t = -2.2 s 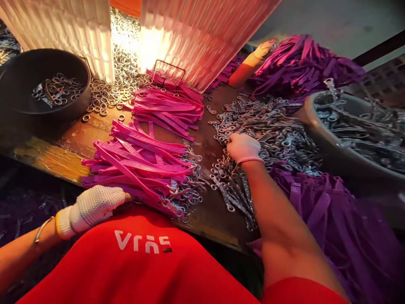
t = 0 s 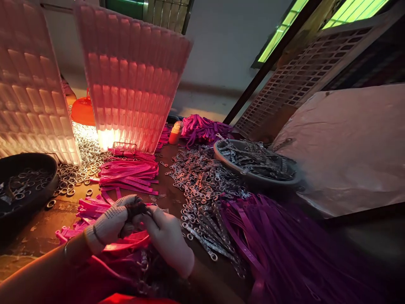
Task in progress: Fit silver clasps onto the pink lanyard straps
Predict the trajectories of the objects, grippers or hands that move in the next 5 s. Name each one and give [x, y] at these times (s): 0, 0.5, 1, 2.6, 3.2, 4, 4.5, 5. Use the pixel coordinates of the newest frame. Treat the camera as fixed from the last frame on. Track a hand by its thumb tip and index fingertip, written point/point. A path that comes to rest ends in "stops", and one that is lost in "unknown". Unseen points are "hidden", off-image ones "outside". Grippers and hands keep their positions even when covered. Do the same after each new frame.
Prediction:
bunch of silver clasps: [147, 211] [161, 204] [163, 211] [146, 206] [197, 235] [174, 230] [140, 213] [156, 198]
pink lanyard strap: [117, 221] [127, 208] [123, 209] hidden hidden hidden hidden hidden
pink lanyard strap: hidden [131, 174] [113, 178] [111, 213] [125, 208] hidden hidden hidden
pink lanyard strap: hidden hidden hidden hidden hidden [111, 215] [108, 223] [128, 210]
left hand: [141, 204]/[141, 211] [146, 164]/[144, 161] [103, 182]/[105, 181] [139, 210]/[136, 217] unknown
right hand: [146, 214]/[140, 215] [163, 205]/[159, 207] [166, 210]/[161, 210] [143, 214]/[144, 200] [161, 209]/[164, 210] [160, 196]/[155, 190] [136, 218]/[136, 220] [158, 199]/[154, 199]

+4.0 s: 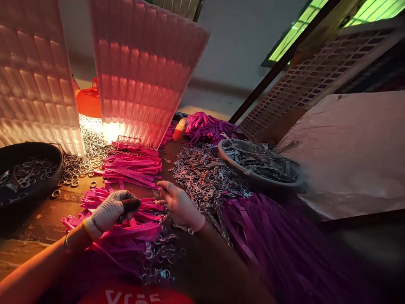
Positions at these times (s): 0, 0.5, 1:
bunch of silver clasps: [177, 224] [145, 206] [160, 193]
pink lanyard strap: [117, 207] [114, 215] [133, 203]
left hand: [141, 199]/[136, 208] [137, 205]/[135, 209] [160, 182]/[157, 182]
right hand: [164, 191]/[159, 185] [142, 211]/[141, 213] [163, 194]/[158, 194]

